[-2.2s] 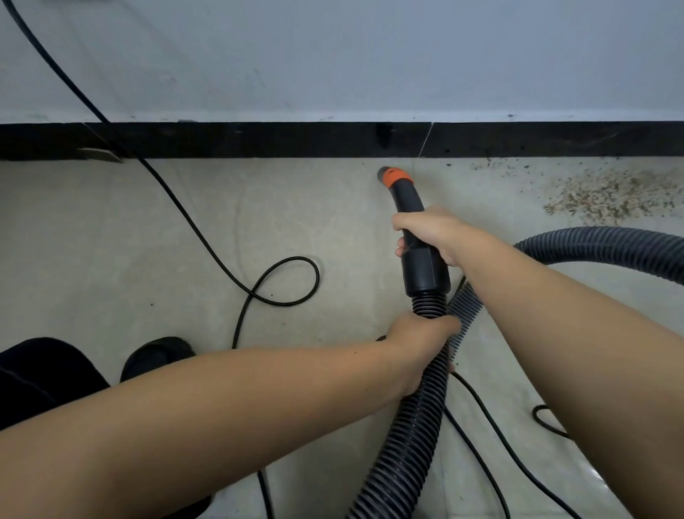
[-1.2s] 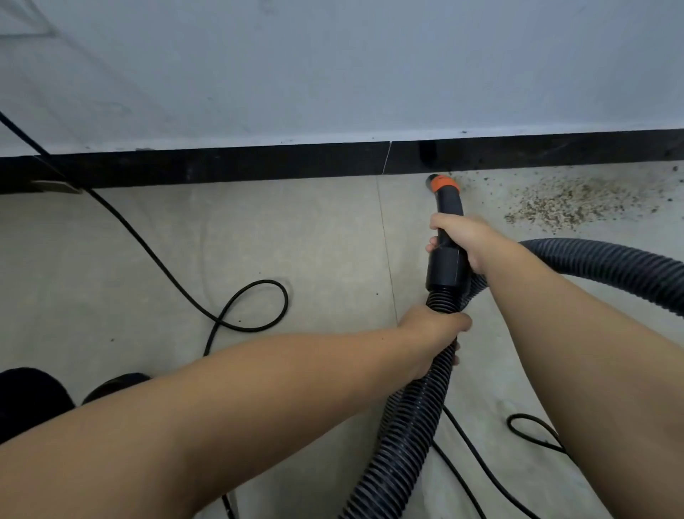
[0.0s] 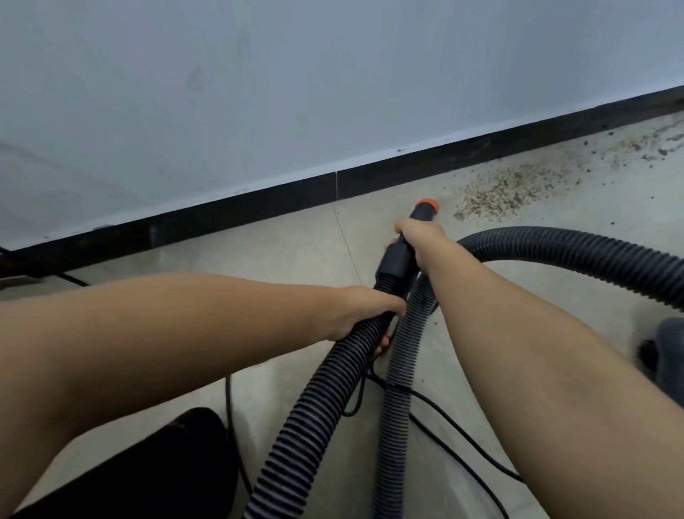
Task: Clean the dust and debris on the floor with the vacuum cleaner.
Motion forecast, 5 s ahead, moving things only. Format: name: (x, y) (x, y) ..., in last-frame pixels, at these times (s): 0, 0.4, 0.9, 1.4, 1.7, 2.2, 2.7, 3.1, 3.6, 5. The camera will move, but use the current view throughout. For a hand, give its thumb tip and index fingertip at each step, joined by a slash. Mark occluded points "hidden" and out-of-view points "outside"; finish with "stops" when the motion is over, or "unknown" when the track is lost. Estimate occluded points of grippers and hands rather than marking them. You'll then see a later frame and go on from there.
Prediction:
black vacuum hose with orange-collared nozzle: (397, 264) (397, 253) (406, 263) (420, 257) (433, 273) (433, 252) (425, 239) (429, 249) (431, 221) (446, 206)
left hand: (403, 314)/(391, 321) (390, 299)/(377, 301) (397, 307)/(387, 308) (419, 302)/(412, 303) (429, 320)/(422, 322) (431, 293)/(424, 296) (426, 279)/(419, 280) (420, 283)/(411, 284) (431, 259)/(423, 259) (447, 239)/(440, 241)
right hand: (395, 230)/(404, 233) (405, 225)/(410, 226) (417, 231)/(423, 236) (421, 221)/(427, 223) (437, 238)/(442, 241) (438, 220)/(446, 223) (428, 206)/(435, 208) (451, 223)/(457, 228) (435, 193)/(443, 195) (450, 179)/(457, 182)

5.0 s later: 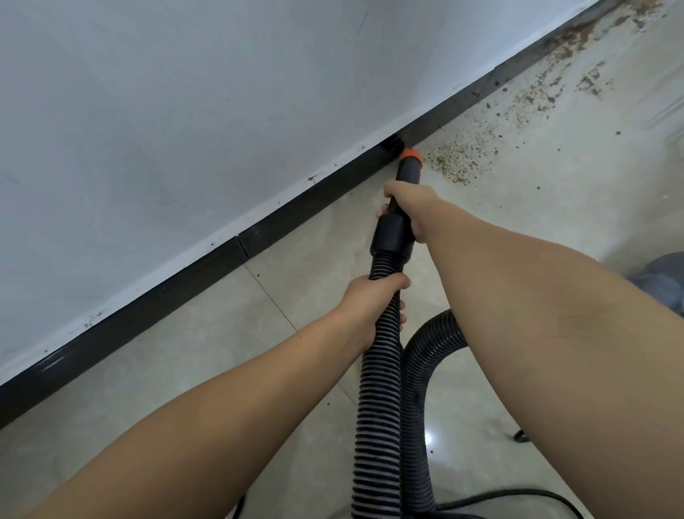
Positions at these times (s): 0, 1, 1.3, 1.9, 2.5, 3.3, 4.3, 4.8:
black vacuum hose with orange-collared nozzle: (392, 237) (409, 273) (385, 332) (370, 410) hidden hidden hidden hidden
left hand: (411, 285)/(403, 290) (432, 334)/(424, 337) (426, 400)/(418, 404) (429, 488)/(422, 494) unknown
right hand: (385, 199)/(391, 197) (380, 232)/(386, 233) (344, 286)/(352, 283) (304, 368)/(314, 362) unknown

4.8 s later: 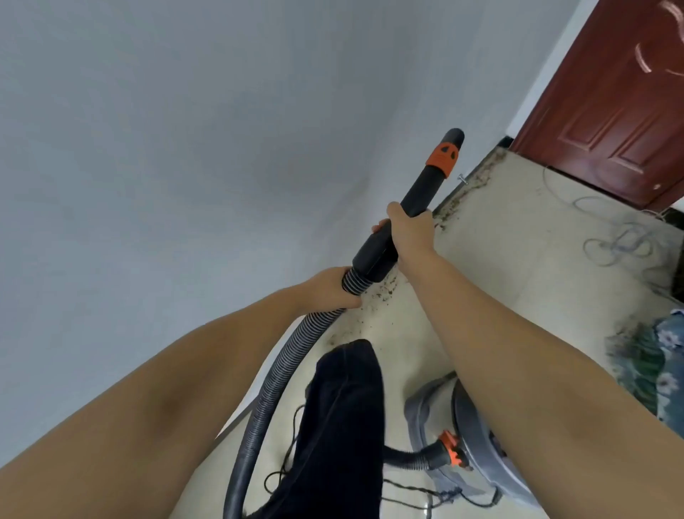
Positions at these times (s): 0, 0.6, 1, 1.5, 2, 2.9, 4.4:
black vacuum hose with orange-collared nozzle: (375, 256) (410, 180) (437, 154) (482, 160) (485, 179) (488, 274) (423, 315)
left hand: (360, 301)/(357, 293) (398, 211)/(396, 204) (426, 182)/(424, 178) (488, 181)/(485, 180) (500, 188)/(491, 192) (506, 269)/(505, 274) (429, 305)/(435, 305)
right hand: (390, 207)/(401, 208) (419, 151)/(422, 154) (443, 126)/(445, 132) (476, 136)/(476, 143) (474, 160)/(479, 168) (471, 281)/(471, 279) (416, 329)/(413, 328)

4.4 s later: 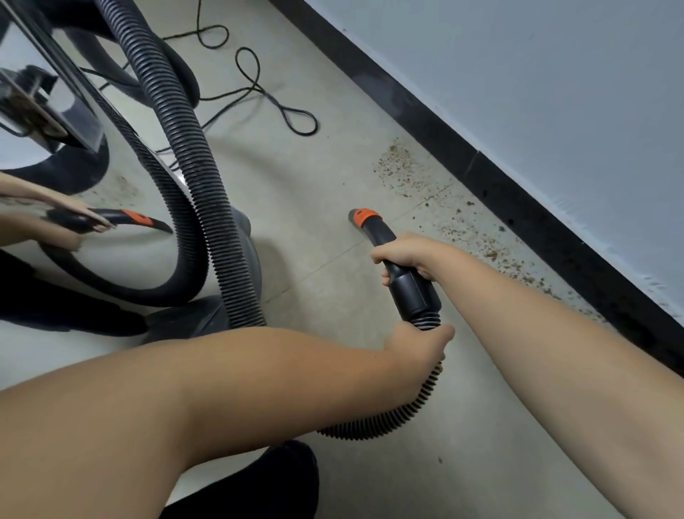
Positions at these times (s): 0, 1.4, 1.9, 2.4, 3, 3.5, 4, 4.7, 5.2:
black vacuum hose with orange-collared nozzle: (414, 294) (431, 259) (405, 250) (456, 289) (444, 247) (420, 207) (462, 256) (489, 257) (462, 221)
left hand: (445, 329)/(441, 342) (454, 298)/(444, 294) unknown
right hand: (377, 263)/(381, 259) (403, 227)/(409, 225) (368, 221)/(373, 219) (412, 258)/(416, 257) (415, 218)/(420, 217) (392, 183)/(397, 182) (433, 224)/(439, 224) (462, 224)/(467, 228) (435, 193)/(440, 195)

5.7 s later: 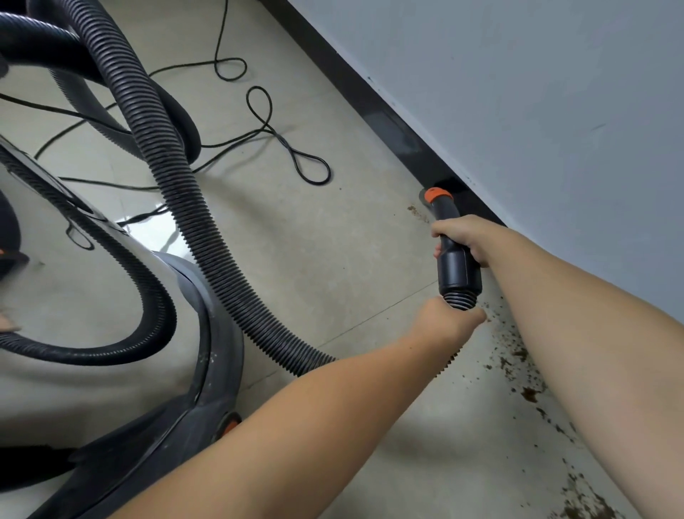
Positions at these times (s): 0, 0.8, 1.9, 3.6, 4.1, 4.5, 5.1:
black vacuum hose with orange-collared nozzle: (458, 272) (534, 350) (504, 336) outside outside outside outside
left hand: (480, 316)/(468, 316) (569, 407)/(553, 417) (533, 393)/(518, 387) outside outside outside outside
right hand: (433, 238)/(438, 238) (488, 311)/(487, 306) (470, 291)/(477, 287) outside outside outside outside

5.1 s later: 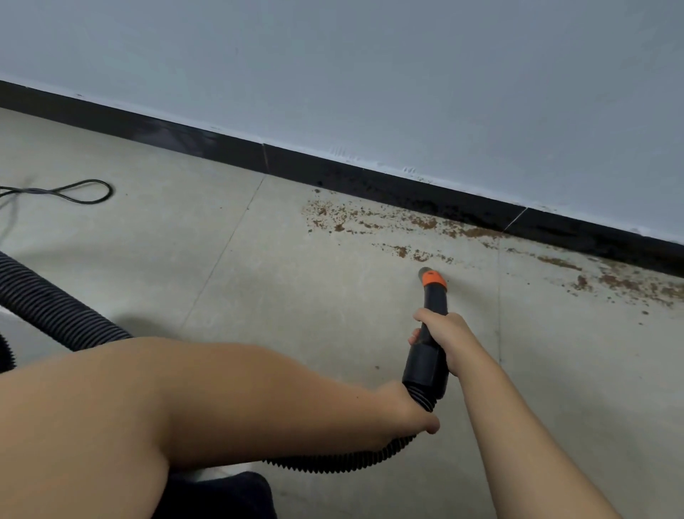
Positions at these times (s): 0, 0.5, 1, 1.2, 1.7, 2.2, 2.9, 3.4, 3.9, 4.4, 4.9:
black vacuum hose with orange-collared nozzle: (425, 368) (419, 338) (367, 321) (339, 312) (373, 314) (373, 291) (331, 276) (418, 312) (438, 307) (388, 284) (328, 263)
left hand: (435, 424)/(426, 408) (428, 379)/(412, 375) (384, 361)/(374, 362) (360, 348)/(352, 347) (384, 360)/(377, 353) (387, 334)/(377, 331) (345, 315)/(338, 311) (425, 357)/(415, 350) (442, 348)/(432, 344) (399, 325)/(392, 322) (350, 292)/(342, 295)
right hand: (413, 320)/(418, 322) (402, 296)/(408, 297) (342, 285)/(348, 284) (310, 280)/(318, 278) (355, 278)/(361, 277) (354, 260)/(361, 258) (311, 246)/(317, 244) (405, 273)/(409, 277) (428, 270)/(433, 273) (372, 251)/(378, 252) (303, 234)/(310, 233)

